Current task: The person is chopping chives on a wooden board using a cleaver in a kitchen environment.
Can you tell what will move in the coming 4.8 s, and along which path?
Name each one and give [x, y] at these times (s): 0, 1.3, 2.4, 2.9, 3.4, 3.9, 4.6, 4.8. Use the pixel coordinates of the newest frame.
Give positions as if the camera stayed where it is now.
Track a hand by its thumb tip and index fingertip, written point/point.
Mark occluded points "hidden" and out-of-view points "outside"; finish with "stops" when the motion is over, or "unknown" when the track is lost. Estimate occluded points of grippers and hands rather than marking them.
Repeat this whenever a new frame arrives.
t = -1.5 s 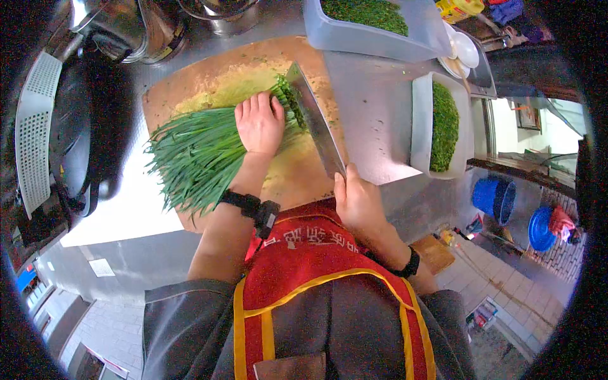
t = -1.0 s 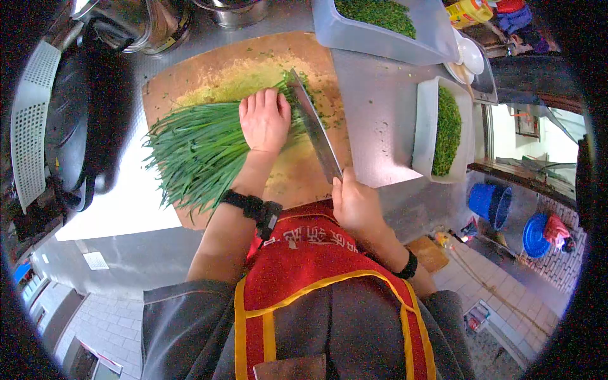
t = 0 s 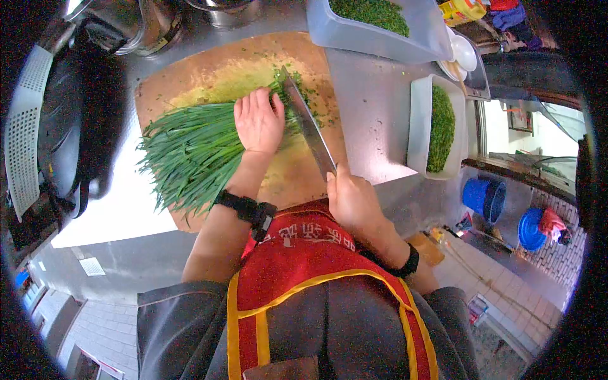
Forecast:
steel cleaver: [309, 125] [293, 101] [301, 110] [284, 104] [298, 127] [283, 106] [278, 104] [289, 104]
left hand: [275, 95]/[268, 94] [273, 95]/[267, 95] [268, 94]/[264, 97] [269, 94]/[264, 98] [268, 95]/[261, 97] [265, 95]/[261, 99] [266, 96]/[260, 100] [260, 96]/[256, 98]
right hand: [328, 177]/[337, 174] [311, 145]/[319, 143] [321, 163]/[330, 160] [300, 148]/[309, 149] [319, 175]/[328, 172] [301, 151]/[311, 151] [295, 144]/[304, 145] [308, 149]/[317, 148]

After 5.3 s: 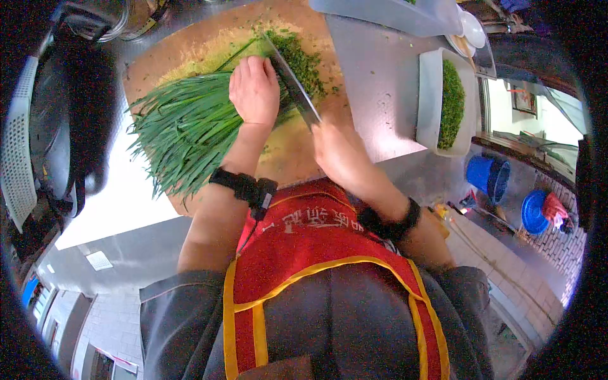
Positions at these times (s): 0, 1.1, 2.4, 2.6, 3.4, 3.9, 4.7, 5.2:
steel cleaver: [292, 84] [285, 74] [275, 84] [274, 76] [323, 79] [329, 84] [308, 136] [295, 140]
bunch of long green chives: [197, 121] [193, 121] [189, 123] [186, 127] [181, 134] [176, 134] [169, 134] [187, 118]
left hand: [266, 62]/[261, 66] [259, 64]/[254, 65] [253, 65]/[248, 67] [249, 64]/[245, 62] [255, 69]/[230, 60] [220, 59]/[219, 54] [250, 119]/[234, 51] [209, 43]/[204, 37]
right hand: [310, 126]/[321, 128] [310, 120]/[319, 120] [293, 129]/[305, 131] [294, 120]/[306, 124] [339, 128]/[347, 137] [343, 137]/[347, 138] [360, 191]/[366, 184] [335, 182]/[343, 179]

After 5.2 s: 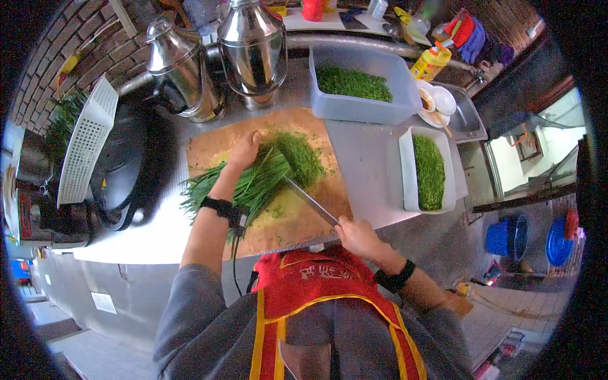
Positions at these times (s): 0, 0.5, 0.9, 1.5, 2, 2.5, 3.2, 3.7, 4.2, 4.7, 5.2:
steel cleaver: [310, 199] [304, 197] [317, 182] [294, 167] [284, 156] [292, 170] [289, 161] [281, 157] [289, 167] [280, 157] [285, 162]
bunch of long green chives: [239, 182] [234, 200] [234, 200] [230, 202] stops
left hand: [260, 136]/[256, 131] [270, 163]/[266, 155] [271, 165]/[265, 154] [271, 163]/[265, 156] [272, 164]/[268, 157] [271, 162]/[265, 157] [269, 162]/[263, 157] [267, 159]/[263, 156] stops
right hand: [338, 228]/[344, 227] [335, 229]/[342, 228] [346, 216]/[353, 216] [316, 197]/[324, 198] [303, 185]/[311, 186] [315, 196]/[323, 196] [312, 190]/[320, 188] [299, 181]/[306, 181] [312, 194]/[321, 194] [300, 182]/[308, 182] [309, 192]/[318, 191]

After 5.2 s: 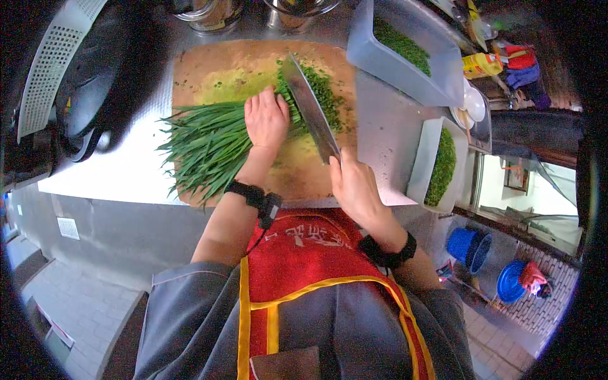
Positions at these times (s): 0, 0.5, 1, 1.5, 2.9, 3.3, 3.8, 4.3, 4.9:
steel cleaver: [312, 110] [303, 111] [309, 109] [293, 97] [303, 118] [299, 99] [288, 104] [297, 118] [295, 103]
right hand: [332, 159]/[342, 160] [322, 153]/[331, 156] [330, 157]/[339, 157] [311, 138]/[318, 140] [320, 160]/[329, 165] [316, 147]/[324, 149] [306, 151]/[314, 154] [316, 164]/[325, 165] [315, 150]/[324, 153]

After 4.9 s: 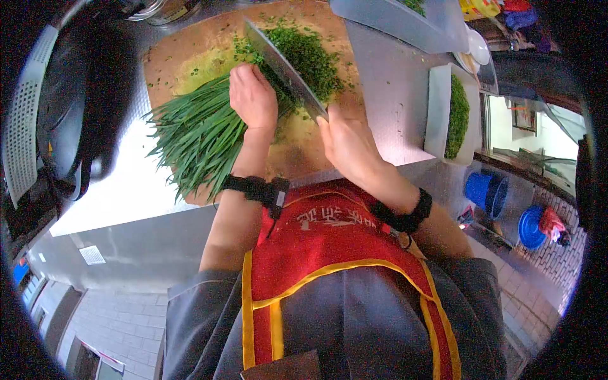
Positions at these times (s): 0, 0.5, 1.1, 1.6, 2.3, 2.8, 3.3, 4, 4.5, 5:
steel cleaver: [286, 72] [274, 75] [300, 68] [308, 65] [325, 89] [307, 138] [328, 121] [285, 92] [279, 82] [262, 74]
bunch of long green chives: [205, 127] [205, 124] [210, 129] [204, 136] [213, 127] [199, 141] [205, 145] [200, 140] stops
left hand: [255, 69]/[251, 70] [259, 67]/[253, 71] [250, 59]/[240, 56] [279, 126]/[255, 64] [232, 60]/[232, 56] [250, 81]/[244, 76] [252, 90]/[241, 76] [252, 86]/[245, 81] stops
right hand: [320, 122]/[332, 123] [304, 120]/[315, 121] [326, 108]/[334, 111] [334, 110]/[341, 117] [360, 144]/[365, 142] [351, 179]/[357, 176] [368, 172]/[374, 168] [318, 136]/[329, 137] [318, 134]/[329, 135] [292, 113]/[302, 115]

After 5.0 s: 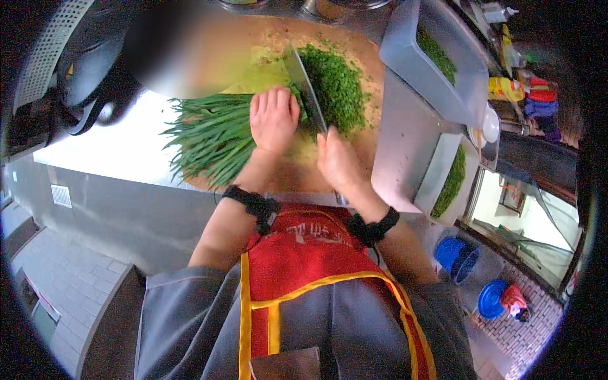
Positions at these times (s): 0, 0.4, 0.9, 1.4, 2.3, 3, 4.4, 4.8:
steel cleaver: [306, 91] [319, 114] [311, 92] [315, 115] [302, 107] [309, 119] [344, 105] [335, 109]
left hand: [291, 98]/[286, 93] [291, 98]/[283, 89] [291, 97]/[286, 91] [289, 98]/[285, 92] [288, 96]/[283, 95] [285, 94]/[280, 93] [280, 122]/[288, 70] [295, 118]/[279, 67]
right hand: [319, 136]/[327, 141] [335, 168]/[345, 171] [325, 142]/[333, 144] [332, 166]/[342, 170] [318, 152]/[329, 156] [330, 168]/[339, 172] [355, 156]/[360, 159] [347, 162]/[354, 166]

